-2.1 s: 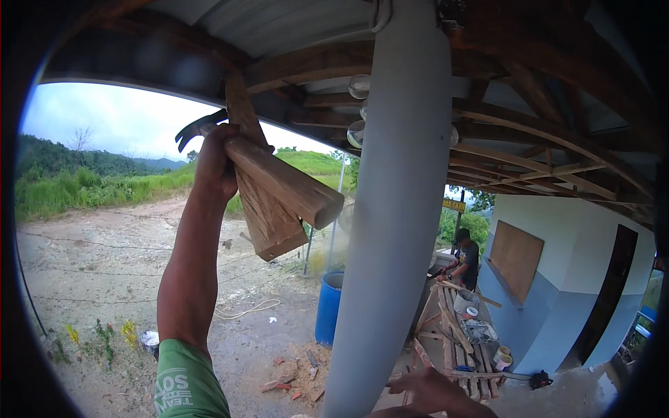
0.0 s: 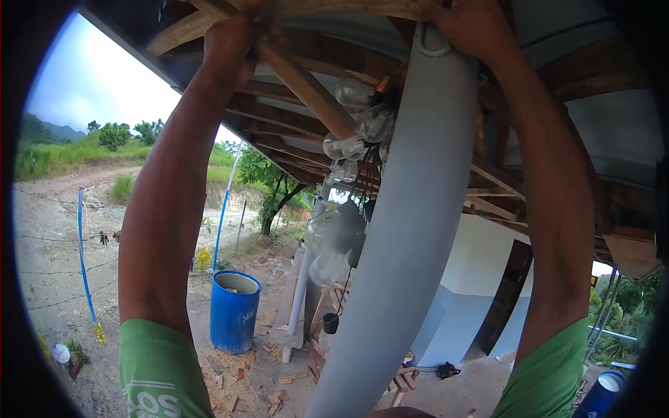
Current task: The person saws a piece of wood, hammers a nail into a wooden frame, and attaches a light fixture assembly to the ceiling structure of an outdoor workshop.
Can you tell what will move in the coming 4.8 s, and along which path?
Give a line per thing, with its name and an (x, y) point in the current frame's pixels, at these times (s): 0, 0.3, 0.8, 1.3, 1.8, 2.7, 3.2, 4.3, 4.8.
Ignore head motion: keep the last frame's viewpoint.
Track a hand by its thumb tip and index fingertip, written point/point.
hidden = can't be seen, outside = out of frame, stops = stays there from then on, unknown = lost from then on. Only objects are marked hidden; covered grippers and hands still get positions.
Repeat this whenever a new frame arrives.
claw hammer with wooden handle: (270, 54) (279, 42) (274, 39) (280, 35) (273, 43) (269, 37) (273, 38) (262, 35) (191, 41)
curved wooden plank: (303, 6) outside outside outside (301, 6) (294, 2) (309, 3) (379, 26) (324, 37)
left hand: outside/(266, 16) outside/(263, 5) outside/(263, 6) outside/(267, 9) outside/(265, 7) outside outside/(266, 0) outside outside
right hand: (429, 7)/outside outside (500, 43)/(509, 46) (509, 47)/(513, 58) (513, 44)/(510, 59) (497, 48)/(514, 55) (494, 48)/(510, 54) (478, 119)/(504, 81) (471, 162)/(457, 142)

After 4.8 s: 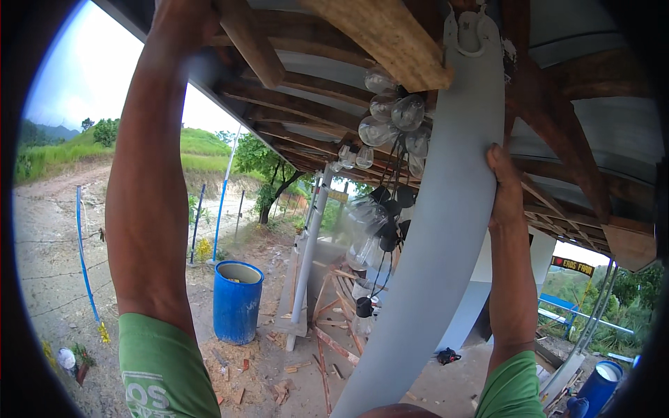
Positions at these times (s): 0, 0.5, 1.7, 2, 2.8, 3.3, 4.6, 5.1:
claw hammer with wooden handle: (232, 16) (297, 37) (321, 69) (321, 69) (320, 80) (316, 50) (86, 84) (80, 87)
curved wooden plank: (371, 26) (376, 17) (401, 48) (404, 50) (397, 62) (349, 16) (306, 15) (300, 14)
left hand: outside outside outside outside outside outside (134, 10)/(119, 36) outside/(99, 14)
right hand: (493, 145)/(474, 127) (499, 148)/(471, 143) (515, 143)/(490, 142) (448, 53)/outside (413, 47)/(418, 24) (400, 43)/outside (383, 57)/(366, 10) (389, 51)/(364, 6)

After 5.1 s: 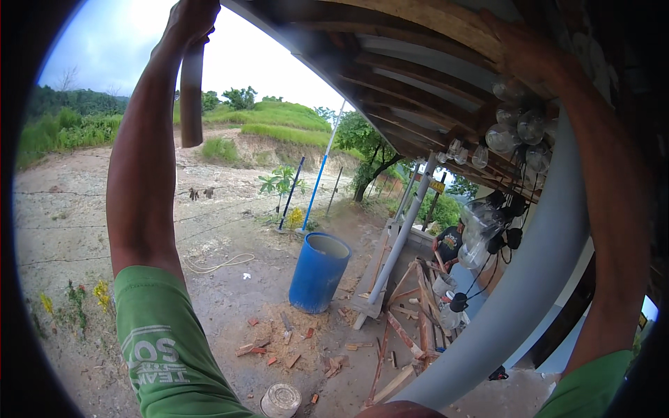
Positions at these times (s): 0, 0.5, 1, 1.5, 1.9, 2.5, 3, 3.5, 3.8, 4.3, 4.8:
claw hammer with wooden handle: (193, 63) (183, 68) (196, 76) (254, 102) (400, 183) (449, 160) (458, 159) (603, 243) (647, 265) (631, 287) (625, 290)
curved wooden plank: (429, 15) (417, 14) (419, 17) (489, 49) (502, 53) (538, 78) stops
string of clear light bulbs: (502, 193) (502, 193) (502, 193) (502, 193) (502, 193) (502, 193) (502, 193) (502, 193) (503, 209) (510, 207) (502, 206)
left hand: outside (215, 6)/(204, 19) (227, 14)/(215, 28) (256, 44)/(258, 50) (405, 139)/(411, 151) (461, 119)/(462, 129) (461, 150)/(479, 158) (530, 112)/(523, 147) (516, 109)/(513, 100) (534, 98)/(532, 84) (540, 80)/(534, 62)
right hand: (511, 60)/(484, 11) (513, 68)/(483, 18) (517, 61)/(488, 15) (520, 73)/(506, 37) (520, 64)/(519, 32) (529, 129)/(520, 67) (468, 249)/(503, 167) (606, 201)/(604, 123) unknown

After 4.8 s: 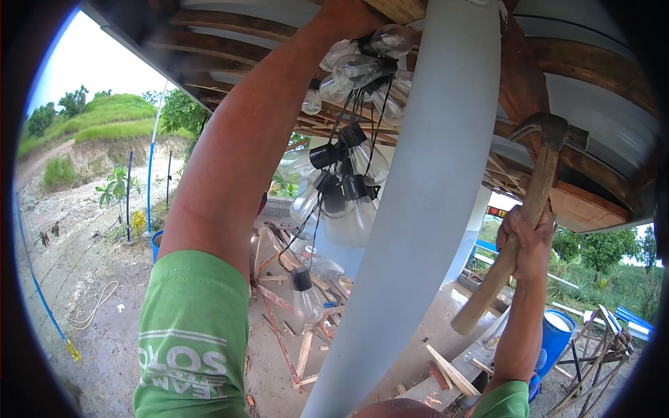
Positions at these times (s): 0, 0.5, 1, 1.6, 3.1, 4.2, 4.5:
claw hammer with wooden handle: (526, 217) (492, 216) (479, 226) (451, 248) (429, 320) (432, 364) (367, 292)
string of clear light bulbs: (343, 155) (340, 152) (323, 153) (319, 148) (339, 167) (263, 229) (239, 306)
left hand: (393, 15)/outside (392, 22)/(386, 3) (381, 16)/(380, 6) (355, 7)/(354, 3) (384, 34)/(389, 41) (289, 135)/(284, 139) (257, 243)/(253, 244)
right hand: (513, 214)/(522, 182) (466, 221)/(488, 190) (456, 234)/(476, 204) (433, 255)/(442, 239) (414, 285)/(417, 267) (406, 313)/(405, 299) (362, 311)/(358, 302)

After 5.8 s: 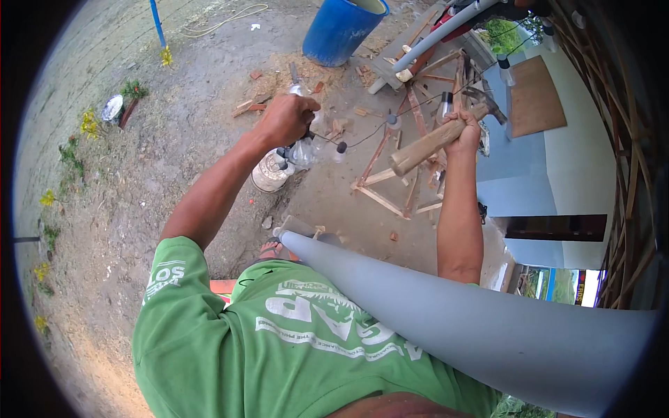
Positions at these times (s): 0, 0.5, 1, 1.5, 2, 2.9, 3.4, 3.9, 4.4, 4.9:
claw hammer with wooden handle: (450, 132) (405, 179) (339, 161) (343, 186) (350, 182) (319, 187) (296, 185) (296, 189) (314, 181) (356, 166)
string of clear light bulbs: (303, 144) (257, 175) (284, 188) (259, 215) (225, 197) (253, 201) (262, 212) (247, 229) (248, 206) (248, 226)
left hand: (313, 116)/(317, 108) (251, 161)/(258, 151) (280, 186)/(283, 179) (250, 201)/(249, 198) (212, 187)/(212, 186) (237, 203)/(243, 182) (260, 207)/(269, 181) (233, 223)/(238, 204) (214, 219)/(213, 210) (188, 227)/(190, 219)
right hand: (459, 109)/(456, 101) (415, 163)/(421, 156) (333, 175)/(323, 154) (334, 199)/(331, 187) (351, 193)/(349, 180) (314, 197)/(304, 185) (291, 198)/(268, 179) (291, 203)/(283, 192) (302, 187)/(296, 175) (342, 165)/(340, 150)

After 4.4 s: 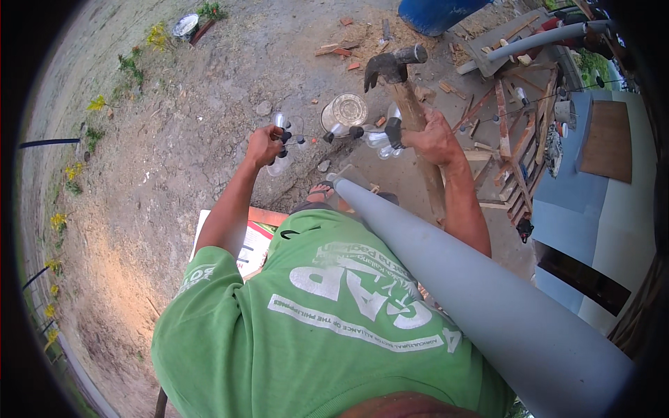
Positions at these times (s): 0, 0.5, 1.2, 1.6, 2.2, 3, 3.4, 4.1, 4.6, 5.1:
claw hammer with wooden handle: (418, 131) (463, 132) (521, 135) (558, 151) (568, 147) (437, 111) (421, 112) (470, 170) (502, 125) (561, 112)
string of clear light bulbs: (329, 138) (321, 158) (342, 140) (371, 131) (401, 131) (378, 123) (392, 122) (345, 138) (448, 101) (448, 101)
left hand: (282, 143)/(283, 134) (249, 146)/(253, 139) (247, 169)/(249, 166) (319, 171)/(320, 138) (340, 153)/(346, 134) (360, 144)/(363, 118) (395, 134)/(390, 135) (331, 153)/(332, 150) (463, 190)/(476, 151) (536, 140)/(537, 117)
right hand: (404, 133)/(400, 118) (450, 126)/(450, 110) (507, 131)/(512, 100) (567, 140)/(566, 79) (572, 121)/(578, 95) (421, 115)/(422, 94) (420, 128)/(421, 106) (462, 177)/(467, 165) (492, 117)/(502, 114) unknown

